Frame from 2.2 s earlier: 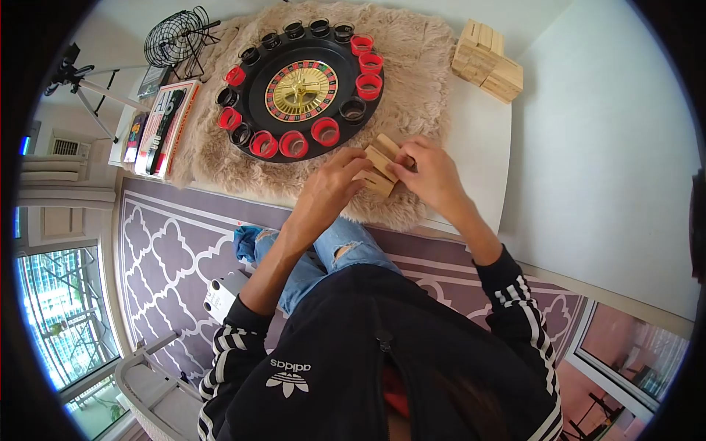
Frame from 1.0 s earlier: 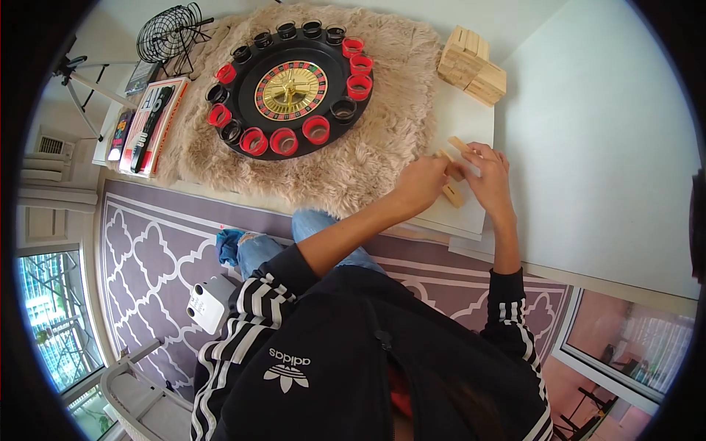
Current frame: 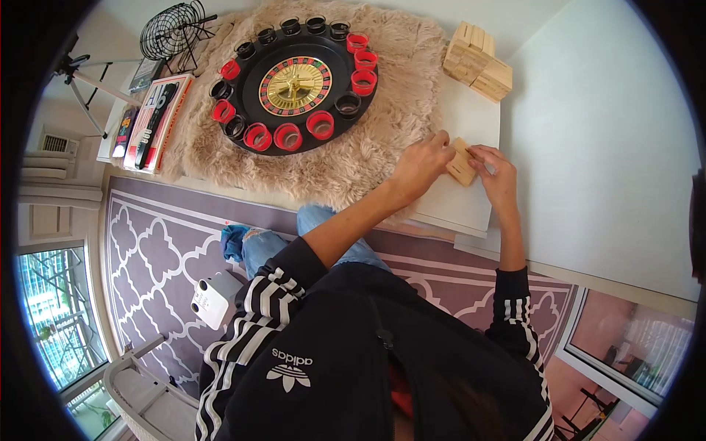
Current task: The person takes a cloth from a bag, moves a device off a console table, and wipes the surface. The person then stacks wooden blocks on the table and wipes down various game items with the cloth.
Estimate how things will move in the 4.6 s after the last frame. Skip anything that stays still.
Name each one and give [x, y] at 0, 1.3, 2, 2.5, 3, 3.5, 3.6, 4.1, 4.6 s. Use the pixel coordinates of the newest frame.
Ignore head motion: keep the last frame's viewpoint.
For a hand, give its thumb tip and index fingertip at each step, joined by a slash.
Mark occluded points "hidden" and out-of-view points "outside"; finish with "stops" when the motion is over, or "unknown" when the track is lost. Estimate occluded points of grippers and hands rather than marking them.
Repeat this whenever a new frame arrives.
bunch of wooden blocks: [461, 162] [498, 73] stops
single wooden block: hidden hidden hidden hidden [490, 230] [523, 80] [517, 78] [511, 74] hidden
left hand: [448, 171]/[450, 160] [435, 161]/[442, 142] [447, 166]/[453, 163] [433, 161]/[439, 155] [439, 164]/[442, 160] stops
right hand: [472, 161]/[474, 147] [529, 71]/[526, 70] [462, 206]/[449, 206] [453, 217]/[443, 221] [484, 228]/[492, 225] [523, 78]/[525, 83] [518, 73]/[523, 79] [509, 71]/[525, 64] [484, 84]/[503, 42]

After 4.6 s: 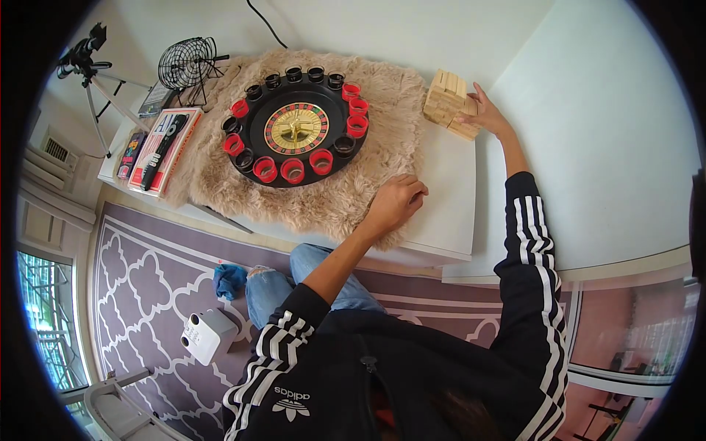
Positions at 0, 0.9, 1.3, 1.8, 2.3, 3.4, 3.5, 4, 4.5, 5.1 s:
blue cloth: [228, 280] [228, 280] [228, 280] [228, 280] [228, 280] [336, 301] [402, 243] [463, 156] [450, 309] [304, 301]
white projector: [206, 335] [206, 335] [206, 335] [206, 335] [206, 335] [206, 335] [206, 335] [211, 329] [204, 332] [189, 333]
left hand: [421, 197]/[423, 194] [197, 209]/[188, 205] [211, 201]/[195, 194] [213, 207]/[195, 197] [211, 200]/[199, 198] [211, 311]/[207, 299] [205, 321]/[188, 310] [216, 358]/[185, 322] [214, 356]/[186, 323] [198, 362]/[171, 315]
right hand: [459, 123]/[474, 84] [464, 227]/[471, 226] [469, 224]/[475, 222] [470, 219]/[476, 217] [472, 225]/[477, 221] [261, 294]/[248, 262] [300, 253]/[317, 220] [445, 162]/[437, 141] [429, 299]/[430, 295] [257, 299]/[245, 288]

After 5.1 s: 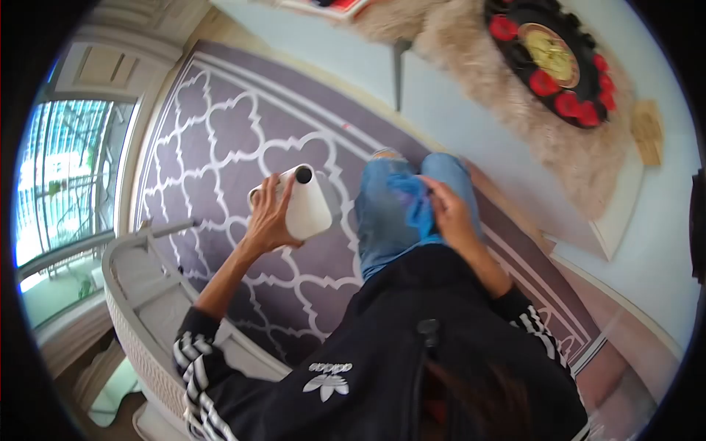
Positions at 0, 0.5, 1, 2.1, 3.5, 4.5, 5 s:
blue cloth: [415, 204] [589, 247] [626, 251] [628, 197] [554, 97] [516, 19] [547, 23]
white projector: [298, 203] [645, 233] [648, 214] [664, 181] stops
left hand: [296, 243]/[286, 176] [612, 268]/[686, 215] [654, 235]/[678, 208] [487, 2]/outside [479, 11]/[494, 22] [489, 3]/outside [492, 13]/[491, 4]
right hand: [436, 198]/[427, 180] [618, 267]/[626, 249] [644, 256]/[649, 247] [651, 210]/[656, 192] [549, 69]/[548, 68] outside [540, 6]/outside

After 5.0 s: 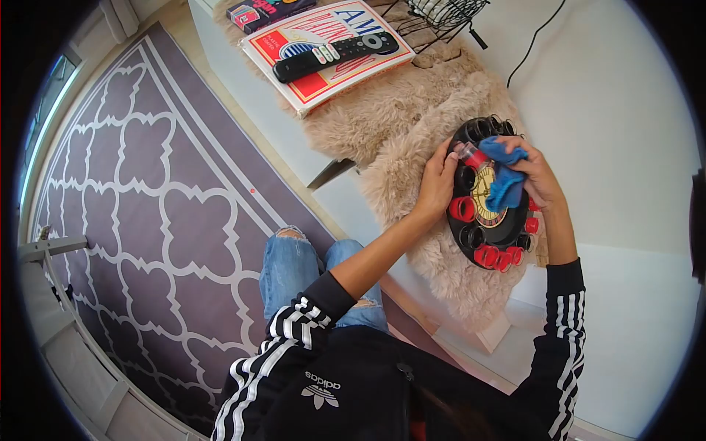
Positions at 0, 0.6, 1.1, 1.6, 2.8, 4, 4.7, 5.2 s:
blue cloth: [503, 173] [501, 171] [496, 163] [482, 146] [509, 140] [539, 189] [545, 214] [540, 241]
roulette wheel with shot glasses: [490, 196] [492, 194] [499, 201] [506, 204] [500, 203] [497, 206] [492, 202] [500, 205]
red shot glass: [470, 154] [467, 151] [466, 154] [465, 176] [481, 208] stops
left hand: [456, 151]/[459, 136] [480, 158]/[465, 141] [464, 153]/[464, 147] [467, 179]/[449, 146] [480, 160]/[484, 126] [480, 165]/[479, 129] [479, 149]/[481, 147] [472, 175]/[474, 171]
right hand: [508, 163]/[507, 150] [497, 153]/[489, 138] [505, 168]/[497, 150] [496, 160]/[493, 144] [504, 126]/[493, 121] [537, 186]/[535, 188] [543, 211]/[539, 207] [537, 237]/[538, 231]

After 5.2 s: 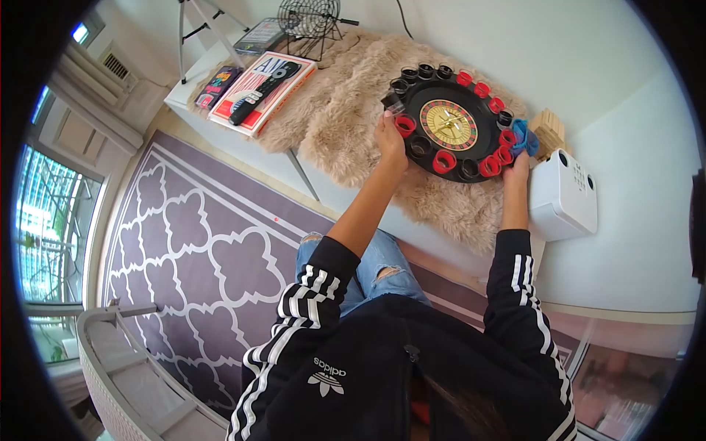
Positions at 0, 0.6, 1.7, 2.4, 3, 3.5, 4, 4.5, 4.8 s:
blue cloth: [523, 139] [508, 193] [490, 235] [475, 258] [274, 143] [343, 76] [349, 108] [343, 110] [341, 98]
black remote control: [263, 92] [263, 92] [263, 92] [259, 89] [263, 82] [319, 82] [313, 90] stops
left hand: [385, 110]/[394, 109] [403, 105]/[396, 101] [330, 134]/[322, 133] [263, 113]/[252, 98] [256, 100]/[243, 83] [324, 92]/[315, 66] [336, 129]/[347, 104] [310, 122]/[326, 101] [275, 44]/[273, 26]
right hand: [517, 137]/[515, 131] [507, 192]/[511, 182] [493, 241]/[498, 219] [470, 260]/[490, 245] [271, 151]/[284, 131] [345, 78]/[372, 58] [352, 120]/[358, 98] [334, 126]/[361, 104] [331, 101]/[343, 97]

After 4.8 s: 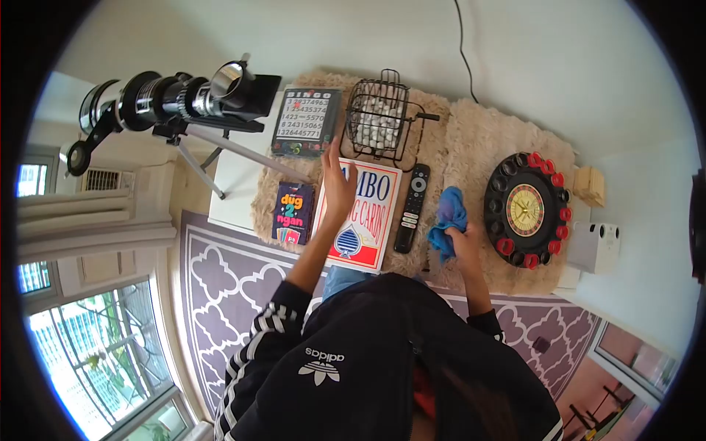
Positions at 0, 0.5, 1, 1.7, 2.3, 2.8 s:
blue cloth: [448, 220] [432, 188] [464, 192] [415, 272] [422, 268] [405, 290]
left hand: [354, 166]/[340, 140] [350, 152]/[353, 142] [254, 221]/[253, 210] [292, 257]/[296, 255] [298, 256]/[302, 255] [261, 248]/[251, 238]
right hand: [443, 231]/[445, 213] [434, 197]/[440, 178] [457, 218]/[453, 196] [415, 258]/[428, 262] [426, 251]/[433, 250] [401, 271]/[411, 266]

